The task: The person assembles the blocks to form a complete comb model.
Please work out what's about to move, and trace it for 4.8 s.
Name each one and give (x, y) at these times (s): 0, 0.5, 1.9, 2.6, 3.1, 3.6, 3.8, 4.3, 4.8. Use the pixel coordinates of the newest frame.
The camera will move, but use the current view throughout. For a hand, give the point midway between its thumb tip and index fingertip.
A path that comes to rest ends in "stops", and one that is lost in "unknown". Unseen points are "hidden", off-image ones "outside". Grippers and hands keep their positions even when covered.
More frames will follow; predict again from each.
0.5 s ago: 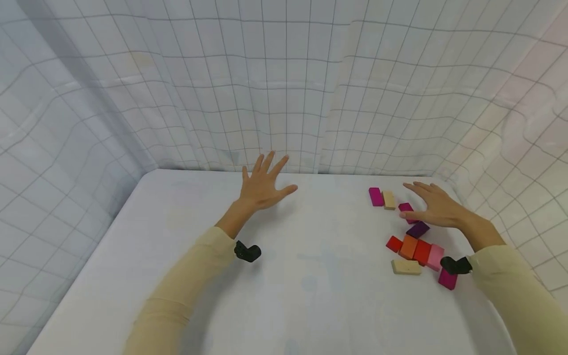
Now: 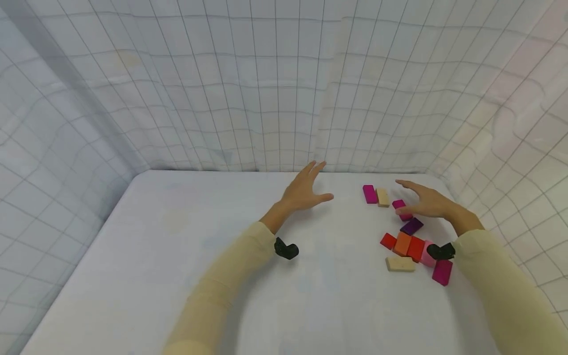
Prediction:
thin magenta block: (370, 194) (370, 194) (359, 191) (319, 190) (288, 217) (277, 224) (278, 224) (284, 217) (286, 212)
natural wood block: (382, 197) (382, 197) (382, 195) (354, 176) (312, 180) (290, 192) stops
left hand: (320, 179) (345, 190) (350, 191) (309, 192) (279, 218) (268, 224) (268, 223) (275, 217) (277, 212)
right hand: (386, 197) (377, 198) (374, 195) (346, 177) (305, 183) (281, 192) (281, 189) stops

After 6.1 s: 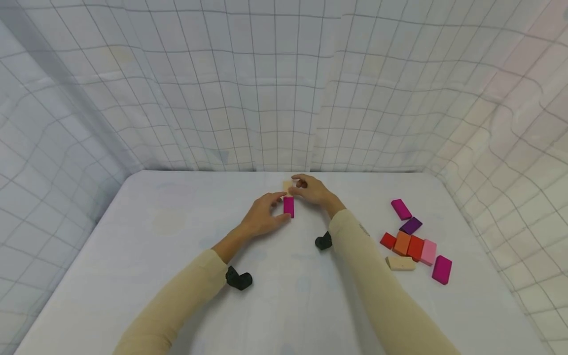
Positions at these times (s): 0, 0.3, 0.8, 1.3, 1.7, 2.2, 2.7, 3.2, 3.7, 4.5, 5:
natural wood block: (401, 263) (401, 263) (401, 263) (401, 263) (401, 263) (401, 263) (400, 264) (387, 261) (349, 244) (318, 230) (294, 220)
right hand: (282, 183) (287, 181) (313, 178) (344, 184) (368, 202) (385, 235) (386, 263) (374, 262) (337, 244) (306, 230) (284, 219)

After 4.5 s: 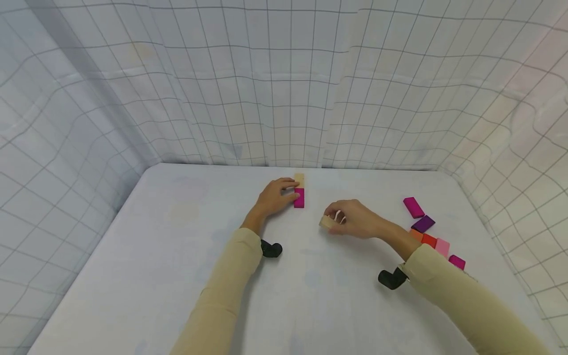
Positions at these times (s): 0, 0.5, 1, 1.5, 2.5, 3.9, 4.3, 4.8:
natural wood block: (328, 224) (305, 214) (305, 217) (301, 216) stops
right hand: (316, 224) (295, 213) (302, 220) (296, 221) (293, 219) (363, 228) (386, 234) (386, 240)

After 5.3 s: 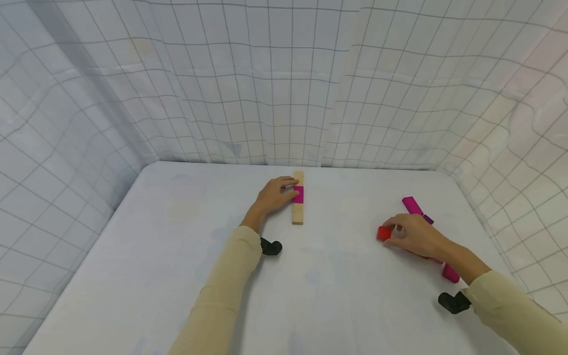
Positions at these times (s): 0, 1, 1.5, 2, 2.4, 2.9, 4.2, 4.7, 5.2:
small red square block: (384, 233) (318, 230) (302, 231) (300, 232) (297, 228) stops
right hand: (374, 237) (308, 232) (293, 234) (292, 236) (290, 231) (291, 230) (337, 225) (371, 229) (401, 239)

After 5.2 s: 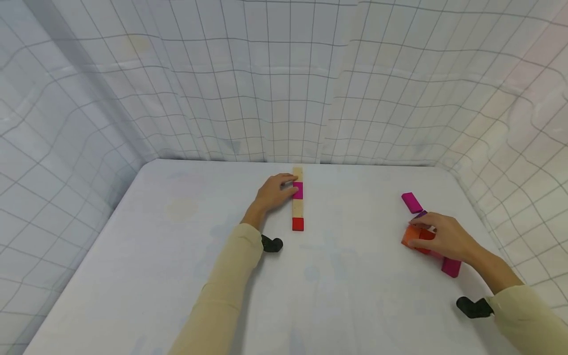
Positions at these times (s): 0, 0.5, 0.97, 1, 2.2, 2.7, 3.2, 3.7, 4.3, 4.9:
orange block: (411, 236) (411, 234) (395, 231) (392, 231) (319, 241) (301, 244) stops
right hand: (399, 235) (400, 237) (385, 233) (383, 233) (307, 244) (291, 247) (292, 246) (290, 245) (307, 244) (345, 236)

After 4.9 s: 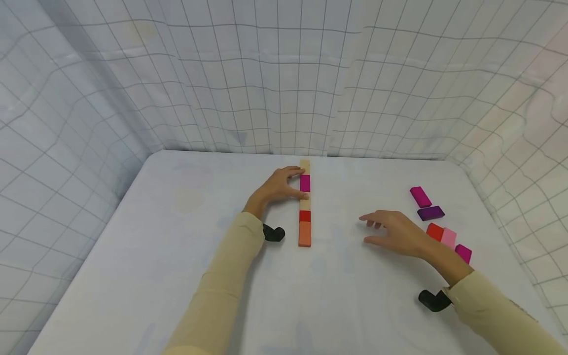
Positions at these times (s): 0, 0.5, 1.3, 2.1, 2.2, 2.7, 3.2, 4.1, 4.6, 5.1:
thick magenta block: (463, 254) (463, 254) (463, 254) (462, 253) (464, 251) (455, 241) (415, 236) (335, 249) (308, 259) (307, 263)
right hand: (352, 230) (387, 229) (443, 253) (447, 254) (449, 252) (438, 240) (400, 238) (319, 252) (294, 262) (296, 266)

